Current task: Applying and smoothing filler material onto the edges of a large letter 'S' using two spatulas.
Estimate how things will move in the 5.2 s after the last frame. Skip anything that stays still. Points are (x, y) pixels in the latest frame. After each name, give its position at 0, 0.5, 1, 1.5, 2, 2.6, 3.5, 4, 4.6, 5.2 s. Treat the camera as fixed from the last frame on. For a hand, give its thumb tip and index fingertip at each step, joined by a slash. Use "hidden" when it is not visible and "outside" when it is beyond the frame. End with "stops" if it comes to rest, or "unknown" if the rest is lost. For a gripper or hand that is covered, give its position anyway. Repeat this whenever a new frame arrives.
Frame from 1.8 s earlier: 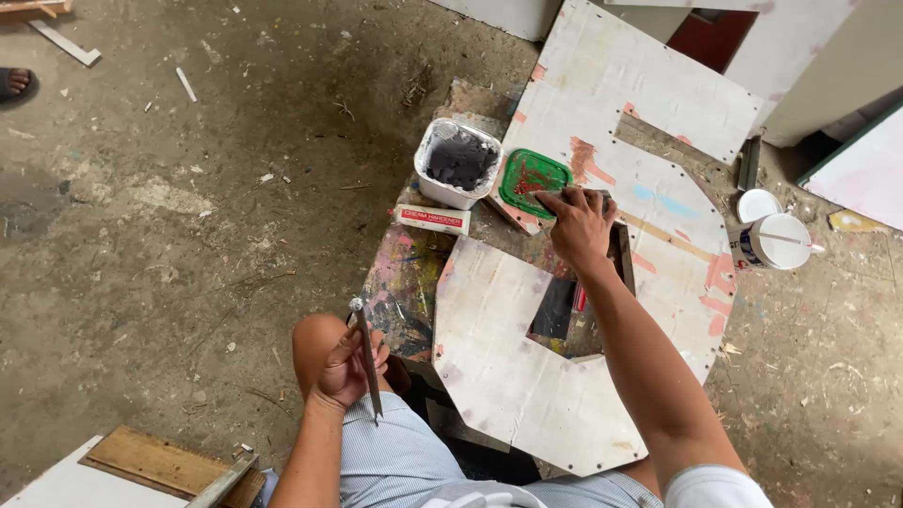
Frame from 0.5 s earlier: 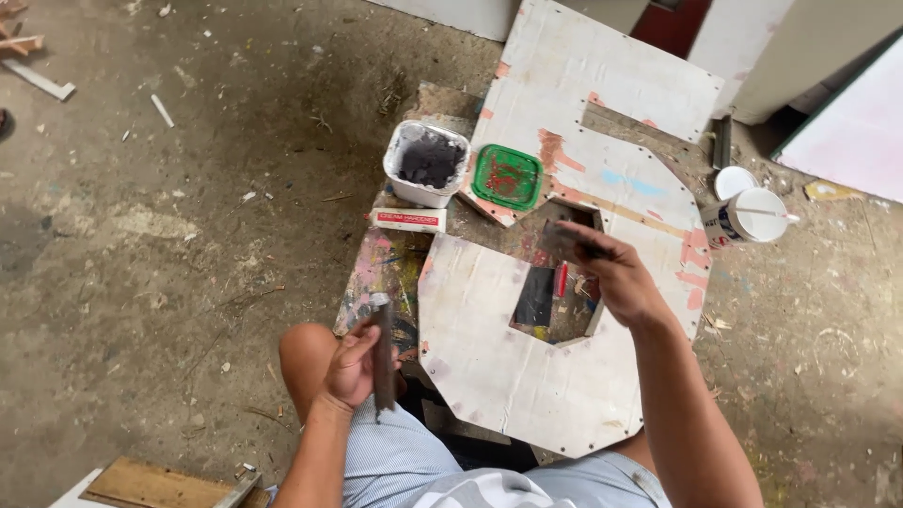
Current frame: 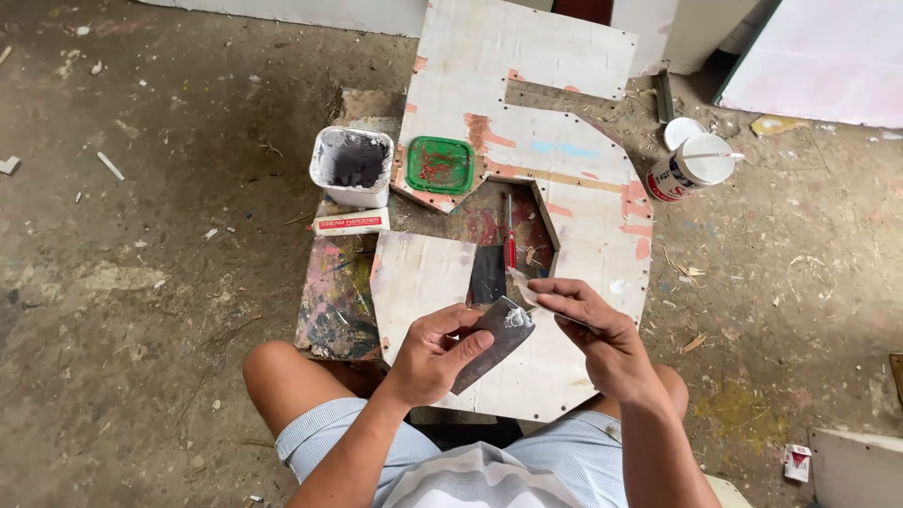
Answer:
narrow metal spatula blade: (490, 346) (508, 352) (436, 317) (447, 298) (448, 296) (452, 303) (457, 302) (460, 305) (454, 300) (445, 306)
wide metal scraper plate: (543, 299) (585, 308) (595, 265) (563, 284) (493, 299) (511, 305) (501, 309) (509, 289) (495, 312) (492, 318)
left hand: (493, 332)/(502, 323) (510, 342)/(516, 329) (421, 280)/(423, 273) (454, 307)/(447, 286) (456, 315)/(450, 290) (455, 315)/(452, 289) (461, 315)/(462, 290) (463, 315)/(463, 291) (457, 309)/(457, 286) (448, 313)/(450, 294)
right hand: (559, 318)/(540, 298) (589, 328)/(559, 309) (571, 273)/(546, 259) (573, 301)/(560, 270) (508, 325)/(476, 297) (521, 315)/(495, 277) (507, 332)/(474, 295) (513, 314)/(482, 280) (505, 332)/(473, 296) (509, 334)/(472, 305)

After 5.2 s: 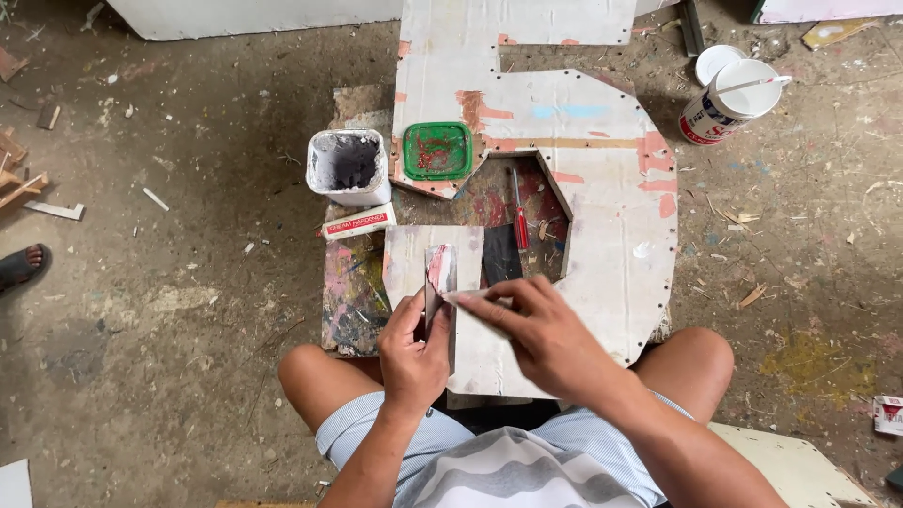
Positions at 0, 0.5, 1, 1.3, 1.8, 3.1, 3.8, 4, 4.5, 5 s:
narrow metal spatula blade: (437, 299) (444, 303) (444, 308) (442, 305) (452, 307) (448, 307) (448, 307) (448, 305) (475, 349) (466, 363)
wide metal scraper plate: (481, 308) (496, 301) (492, 298) (485, 312) (501, 298) (497, 299) (496, 280) (503, 281) (545, 261) (546, 251)
left hand: (441, 306)/(441, 287) (448, 309)/(447, 290) (453, 306)/(457, 292) (444, 309)/(450, 293) (458, 308)/(457, 287) (452, 308)/(453, 289) (453, 310)/(454, 290) (452, 310)/(452, 290) (486, 344)/(494, 331) (479, 354)/(491, 322)
right hand: (503, 321)/(456, 298) (500, 322)/(457, 299) (506, 320)/(458, 294) (499, 325)/(458, 299) (508, 318)/(464, 296) (504, 318)/(460, 296) (507, 302)/(471, 272) (517, 299)/(480, 267) (556, 284)/(525, 279) (556, 280)/(512, 289)

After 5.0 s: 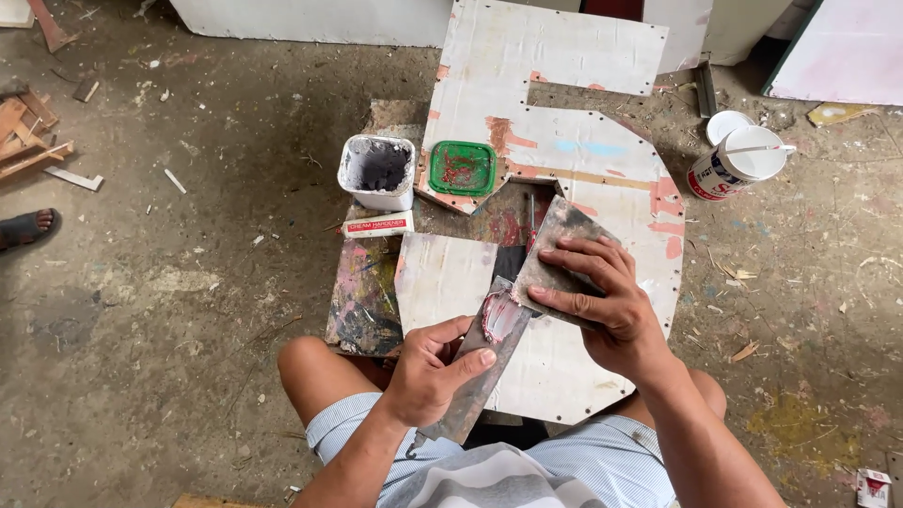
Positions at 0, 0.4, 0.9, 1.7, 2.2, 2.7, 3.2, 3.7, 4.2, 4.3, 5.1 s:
narrow metal spatula blade: (480, 360) (477, 361) (470, 354) (495, 328) (487, 332) (489, 333) (569, 387) (521, 353) (504, 330) (504, 334) (492, 315)
wide metal scraper plate: (569, 262) (574, 254) (583, 247) (555, 306) (580, 297) (564, 351) (583, 296) (616, 278) (588, 338) (604, 292) (636, 315)
left hand: (493, 352)/(507, 325) (492, 353)/(504, 330) (479, 349)/(493, 323) (498, 330)/(495, 314) (490, 335)/(489, 317) (494, 331)/(492, 314) (570, 393)/(578, 365) (525, 352)/(530, 325) (513, 326)/(509, 307) (514, 331)/(510, 309) (498, 314)/(494, 287)
right hand: (574, 291)/(533, 293) (580, 289)/(530, 291) (585, 281)/(536, 276) (568, 297)/(539, 284) (601, 287)/(575, 264) (569, 344)/(538, 343) (592, 253)/(540, 281) (639, 270)/(658, 253) (595, 332)/(602, 307) (624, 293)/(635, 273) (653, 301)/(653, 280)

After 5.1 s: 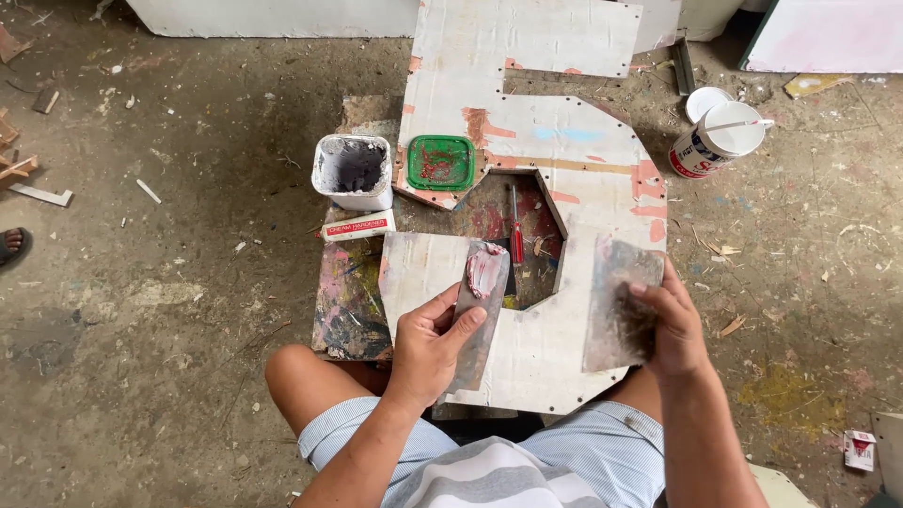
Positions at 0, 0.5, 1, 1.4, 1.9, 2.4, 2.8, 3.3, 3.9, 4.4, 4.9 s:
narrow metal spatula blade: (477, 313) (502, 305) (511, 313) (520, 315) (521, 318) (520, 321) (516, 325) (522, 346) (502, 302) (505, 348) (489, 313)
wide metal scraper plate: (622, 303) (556, 296) (567, 295) (574, 296) (576, 295) (576, 298) (575, 299) (595, 279) (623, 248) (588, 276) (553, 358)
left hand: (483, 313)/(478, 284) (505, 312)/(499, 279) (509, 322)/(505, 287) (518, 330)/(507, 293) (524, 330)/(519, 297) (524, 333)/(520, 300) (522, 334)/(518, 302) (515, 351)/(529, 347) (492, 305)/(499, 292) (499, 316)/(516, 336) (474, 295)/(493, 317)
right hand: (639, 288)/(638, 267) (559, 280)/(579, 267) (569, 276)/(590, 266) (575, 277)/(601, 266) (578, 277)/(604, 264) (578, 282)/(604, 270) (576, 283)/(602, 272) (599, 264)/(626, 254) (657, 254)/(654, 244) (600, 246)/(587, 232) (560, 336)/(550, 317)

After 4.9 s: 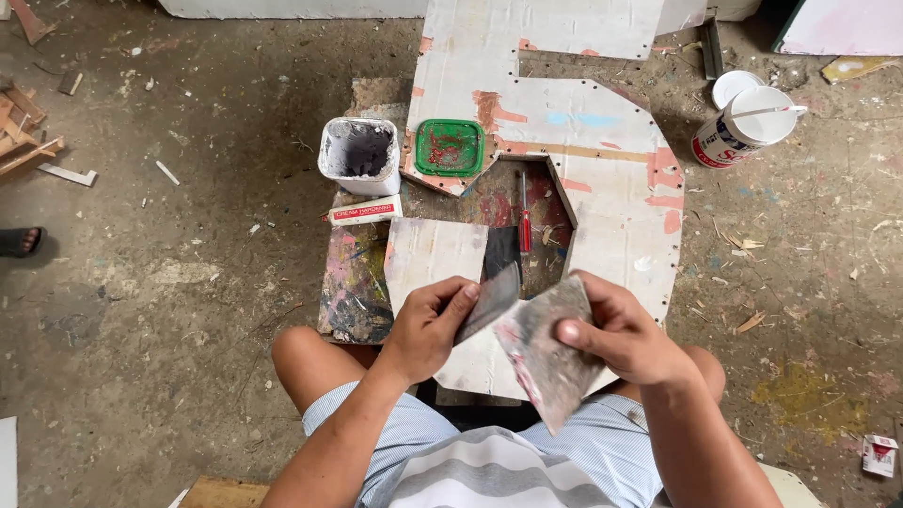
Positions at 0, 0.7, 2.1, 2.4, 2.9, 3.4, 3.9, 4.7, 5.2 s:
narrow metal spatula blade: (487, 303) (479, 302) (468, 265) (465, 268) (463, 273) (457, 277) (457, 289) (477, 297) (451, 284)
wide metal scraper plate: (550, 351) (596, 256) (501, 263) (502, 269) (507, 273) (501, 282) (489, 287) (523, 263) (572, 266)
left hand: (472, 285)/(490, 308) (467, 279)/(475, 283) (466, 273)/(454, 283) (463, 277)/(452, 285) (462, 281)/(452, 289) (455, 285)/(446, 295) (454, 291)/(447, 293) (476, 313)/(472, 275) (445, 312)/(437, 271)
right hand: (559, 329)/(549, 309) (610, 259)/(632, 232) (525, 286)/(504, 249) (523, 291)/(493, 254) (517, 290)/(492, 258) (506, 297)/(481, 266) (509, 304)/(482, 281) (538, 296)/(493, 276) (585, 280)/(565, 248)

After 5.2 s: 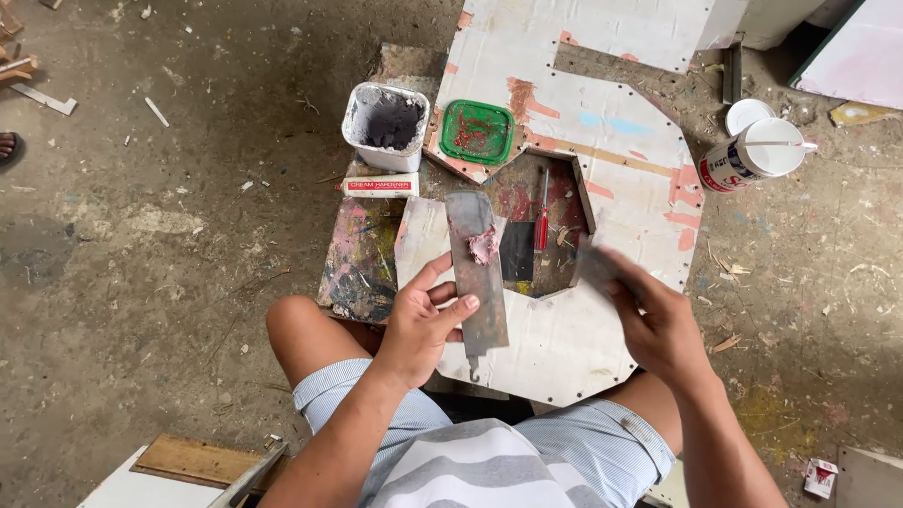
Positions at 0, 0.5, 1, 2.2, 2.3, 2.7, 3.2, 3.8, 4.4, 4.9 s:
narrow metal spatula blade: (477, 274) (511, 271) (527, 295) (512, 295) (503, 289) (498, 268) (502, 269) (500, 277) (504, 274) (495, 279)
wide metal scraper plate: (604, 272) (558, 312) (567, 308) (571, 325) (576, 318) (537, 296) (527, 299) (552, 298) (555, 283) (547, 297)
left hand: (469, 302)/(463, 258) (509, 311)/(502, 262) (513, 337)/(515, 284) (505, 294)/(495, 297) (489, 287)/(486, 280) (493, 299)/(483, 264) (496, 307)/(484, 266) (490, 308)/(484, 269) (493, 307)/(485, 263) (482, 309)/(471, 268)
right hand: (614, 288)/(601, 254) (578, 293)/(574, 277) (592, 285)/(586, 283) (571, 315)/(553, 280) (580, 312)/(558, 289) (535, 309)/(522, 274) (532, 318)/(516, 282) (551, 310)/(530, 278) (561, 300)/(539, 262) (560, 310)/(521, 282)

